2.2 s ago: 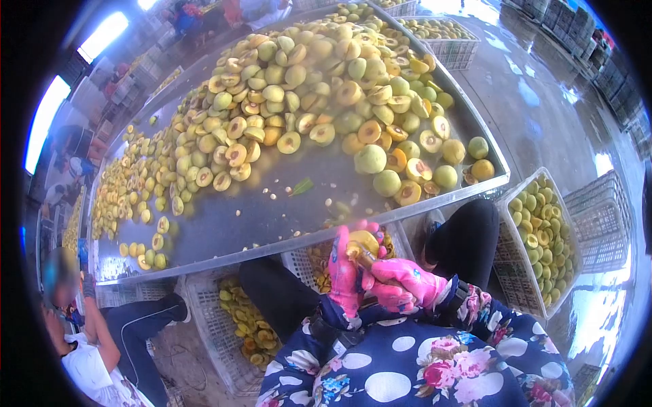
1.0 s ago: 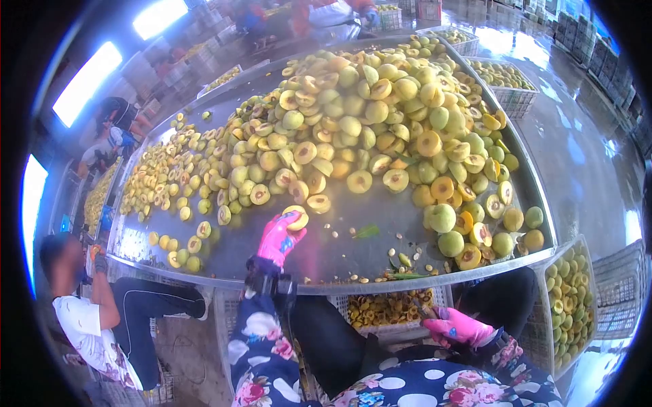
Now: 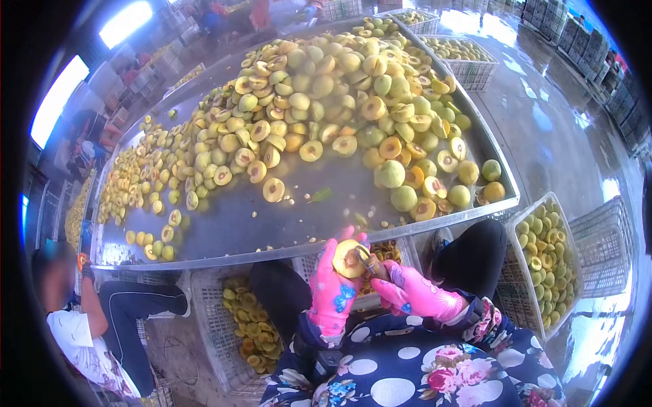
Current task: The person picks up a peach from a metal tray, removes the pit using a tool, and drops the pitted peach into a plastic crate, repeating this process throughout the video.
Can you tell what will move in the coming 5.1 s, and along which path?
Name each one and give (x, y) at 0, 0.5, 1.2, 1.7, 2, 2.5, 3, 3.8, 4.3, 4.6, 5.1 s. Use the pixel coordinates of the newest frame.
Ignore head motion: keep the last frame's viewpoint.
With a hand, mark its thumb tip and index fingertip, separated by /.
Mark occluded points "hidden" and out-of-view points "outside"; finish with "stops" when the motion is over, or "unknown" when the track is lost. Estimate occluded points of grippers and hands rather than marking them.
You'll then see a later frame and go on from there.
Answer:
pitting tool with wooden handle: (373, 266) (372, 265) (368, 271) (364, 273) (365, 276) (361, 275) (381, 277) (363, 256) (367, 262) (368, 262) (367, 270)
yellow peach half: (273, 189) (273, 189) (273, 189) (273, 189) (273, 189) (273, 189) (273, 189) (334, 238) (346, 258) (354, 256) (360, 256)
left hand: (327, 243)/(349, 230) (337, 242)/(354, 234) (345, 241)/(358, 242) (341, 244)/(355, 246) (347, 247)/(358, 248) (320, 247)/(333, 240) (243, 211)/(237, 213) (318, 230)/(336, 216) (326, 242)/(341, 228) (338, 241)/(345, 231) (351, 243)/(356, 239)
right hand: (376, 283)/(378, 286) (373, 284)/(374, 285) (368, 285)/(373, 295) (364, 287)/(369, 293) (366, 289)/(377, 300) (375, 288)/(377, 305) (382, 287)/(390, 281) (370, 275)/(368, 269) (371, 284)/(372, 276) (370, 284)/(376, 273) (368, 290)/(375, 283)

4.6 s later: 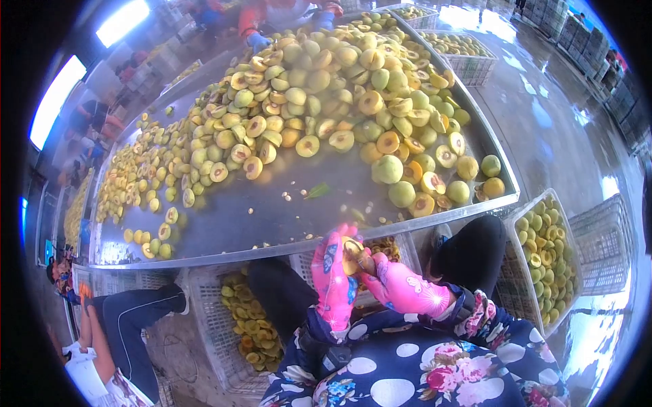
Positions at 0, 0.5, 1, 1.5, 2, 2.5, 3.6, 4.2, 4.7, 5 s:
pitting tool with wooden handle: (365, 259) (364, 268) (361, 269) (360, 271) (357, 273) (352, 279) hidden (386, 281) (384, 285) (385, 279)
yellow peach half: (350, 254) (356, 255) (352, 256) (351, 260) (348, 261) (347, 262) (343, 273) (228, 329) hidden hidden
left hand: (335, 238)/(342, 228) (348, 240)/(353, 236) (344, 240)/(355, 240) (344, 244)/(354, 248) (338, 244)/(348, 245) (333, 246)/(345, 244) (330, 258)/(340, 256) (216, 323)/(219, 320) (289, 330)/(288, 327) (204, 265)/(211, 269)
right hand: (368, 282)/(373, 271) (365, 288)/(373, 281) (367, 282)/(370, 297) (365, 287)/(373, 295) (359, 288)/(366, 295) (354, 293)/(366, 304) (377, 275)/(383, 267) (393, 292)/(398, 284) stops

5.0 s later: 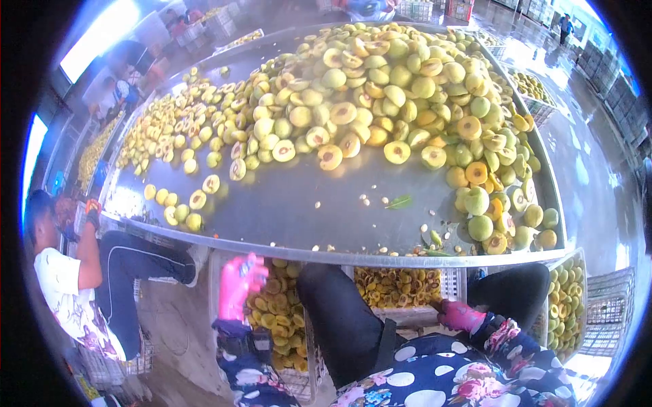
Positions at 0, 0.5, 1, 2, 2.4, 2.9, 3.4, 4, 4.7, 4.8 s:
pitting tool with wooden handle: (436, 304) (453, 300) (476, 281) (464, 284) (453, 286) (446, 295) (455, 300) (435, 301) (450, 285) (474, 274)
yellow peach half: (329, 157) (345, 160) (425, 239) (452, 271) (448, 274) (447, 278) (448, 281) hidden hidden hidden
yellow peach half: (317, 136) (317, 136) (317, 136) (317, 136) (317, 136) (317, 136) (317, 136) (317, 136) (357, 182) (401, 219)
left hand: (255, 257)/(260, 261) (350, 161)/(345, 157) (409, 218)/(432, 215) (441, 253)/(456, 247) (442, 257)/(451, 252) (448, 260)/(451, 258) (446, 263)/(453, 260) (281, 186)/(272, 183) (353, 183)/(353, 171) (395, 220)/(394, 206)
right hand: (439, 318)/(443, 315) (447, 315)/(451, 310) (476, 302)/(470, 293) (462, 305)/(459, 303) (454, 308)/(456, 296) (447, 313)/(447, 300) (460, 314)/(473, 329) (438, 314)/(442, 307) (452, 303)/(450, 303) (469, 287)/(462, 289)

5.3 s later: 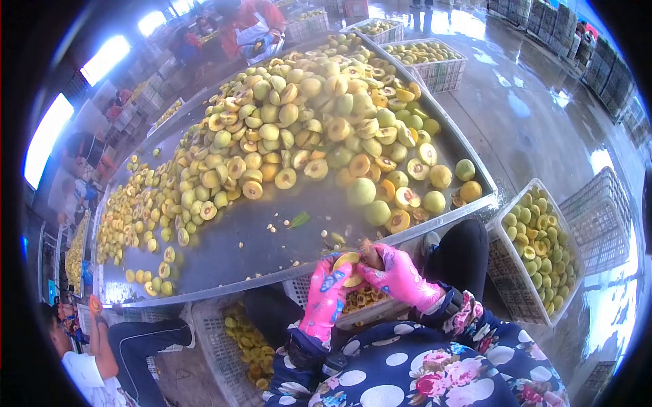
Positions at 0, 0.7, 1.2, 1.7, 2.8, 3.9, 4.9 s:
pitting tool with wooden handle: (370, 254) (360, 275) (354, 284) (354, 287) (346, 288) (379, 282) (341, 269)
yellow peach half: (347, 269) (334, 277) (334, 280) (341, 282) (342, 273) hidden hidden
yellow peach half: (253, 189) (253, 189) (253, 189) (253, 189) (253, 189) (262, 191) (319, 265)
left hand: (346, 264)/(348, 254) (316, 263)/(333, 255) (318, 266)/(333, 256) (328, 267)/(338, 261) (323, 258)/(336, 252) (266, 186)/(258, 185) (293, 252)/(316, 242)
right hand: (361, 269)/(365, 255) (355, 290)/(358, 279) (357, 304)/(361, 291) (359, 306)/(361, 294) (355, 305)/(361, 313) (381, 294)/(391, 293) (349, 290)/(347, 276)

